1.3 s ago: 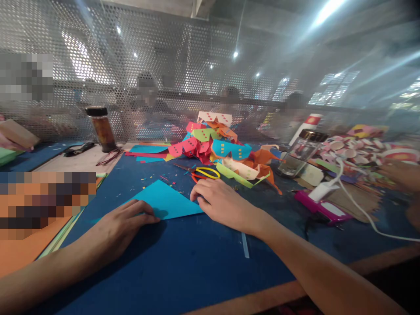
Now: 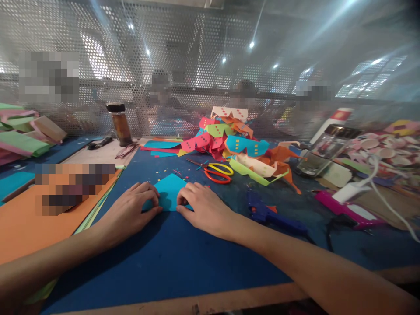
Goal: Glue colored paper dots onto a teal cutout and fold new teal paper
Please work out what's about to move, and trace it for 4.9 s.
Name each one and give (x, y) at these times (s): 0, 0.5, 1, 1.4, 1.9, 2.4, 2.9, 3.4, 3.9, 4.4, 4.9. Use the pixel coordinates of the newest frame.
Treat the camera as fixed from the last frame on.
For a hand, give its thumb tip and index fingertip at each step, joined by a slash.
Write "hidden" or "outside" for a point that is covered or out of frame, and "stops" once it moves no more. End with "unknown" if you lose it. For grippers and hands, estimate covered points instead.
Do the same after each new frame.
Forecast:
left hand: (162, 205)/(157, 209) (154, 205)/(151, 210) (146, 203)/(145, 210) (144, 205)/(142, 210) (141, 206)/(140, 211) (140, 205)/(137, 210) (134, 206)/(129, 211) (127, 205)/(126, 209) (125, 204)/(122, 210) (123, 205)/(120, 211) (121, 206)/(116, 211)

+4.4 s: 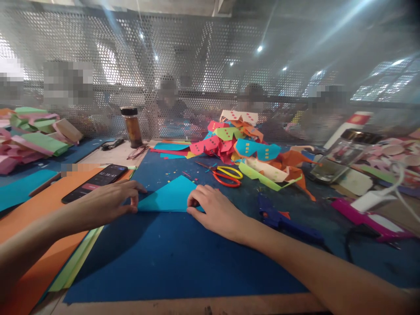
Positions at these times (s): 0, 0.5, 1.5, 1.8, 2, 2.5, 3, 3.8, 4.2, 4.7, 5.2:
left hand: (136, 204)/(133, 210) (134, 206)/(129, 210) (128, 204)/(128, 211) (145, 209)/(143, 208) (155, 208)/(147, 211) (155, 205)/(147, 210) (155, 205)/(146, 209) (154, 205)/(148, 208) (154, 205)/(146, 208) (153, 206)/(145, 209) (148, 205)/(141, 208)

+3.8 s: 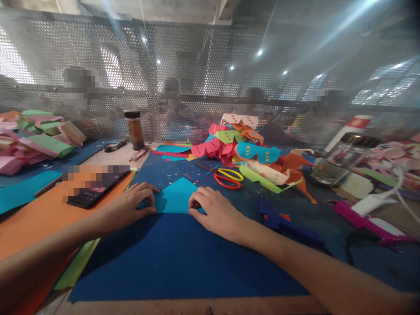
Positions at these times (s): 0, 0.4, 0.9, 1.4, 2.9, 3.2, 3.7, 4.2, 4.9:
left hand: (156, 206)/(150, 209) (156, 207)/(148, 210) (155, 207)/(147, 210) (150, 206)/(144, 209) (157, 208)/(156, 209) (166, 207)/(159, 212) (165, 207)/(161, 207) (163, 208)/(176, 216) (163, 211)/(182, 216)

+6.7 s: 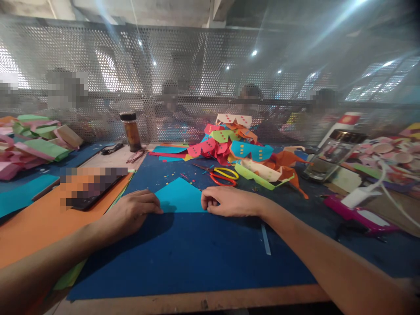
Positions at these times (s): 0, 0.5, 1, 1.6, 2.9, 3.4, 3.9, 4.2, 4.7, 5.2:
left hand: (150, 204)/(162, 216) (146, 204)/(157, 216) (147, 205)/(158, 216) (143, 204)/(153, 217) (146, 211)/(153, 217) (157, 208)/(152, 212) (152, 205)/(154, 210) (148, 206)/(154, 209) (142, 208)/(154, 204) (139, 210)/(153, 206)
right hand: (213, 209)/(206, 212) (220, 208)/(213, 210) (221, 209)/(213, 210) (221, 210)/(213, 210) (222, 212)/(214, 210) (222, 211)/(214, 209) (222, 212)/(214, 210) (222, 211)/(214, 209) (222, 211)/(214, 209) (226, 211)/(215, 210)

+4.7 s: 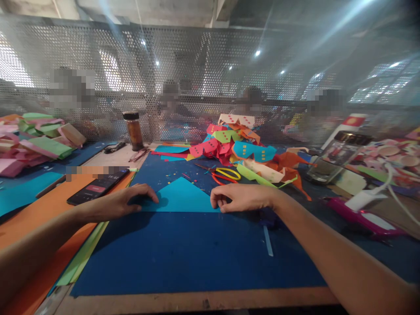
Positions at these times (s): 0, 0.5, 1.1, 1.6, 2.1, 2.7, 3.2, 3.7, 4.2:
left hand: (144, 207)/(156, 203) (141, 209)/(155, 205) (136, 205)/(151, 214) (154, 211)/(160, 205) (160, 210)/(163, 210) (160, 208)/(163, 208) (161, 213)/(162, 218) (161, 216)/(158, 220) (161, 213)/(157, 217)
right hand: (225, 212)/(216, 210) (228, 212)/(217, 210) (236, 210)/(217, 211) (207, 207)/(204, 205) (192, 213)/(195, 212) (188, 216)/(190, 208) (188, 218)/(192, 216) stops

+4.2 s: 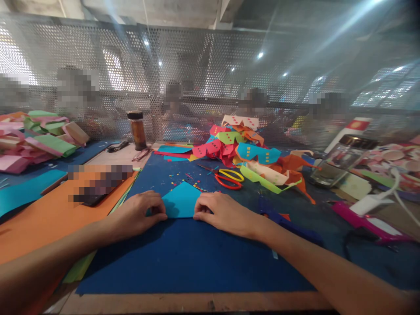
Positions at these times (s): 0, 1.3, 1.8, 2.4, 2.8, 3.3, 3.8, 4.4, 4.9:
left hand: (165, 213)/(161, 217) (165, 212)/(162, 214) (165, 211)/(161, 214) (160, 213)/(156, 215) (159, 213)/(155, 215) (154, 215)/(148, 217) (150, 215)/(146, 217) (148, 215)/(143, 218) (147, 216)/(142, 219)
right hand: (194, 217)/(198, 218) (196, 215)/(202, 217) (204, 216)/(210, 218) (212, 217)/(217, 217) (215, 218)/(221, 218) (219, 219)/(223, 219) (220, 218)/(224, 218) (225, 218)/(229, 218) (229, 217)/(234, 217)

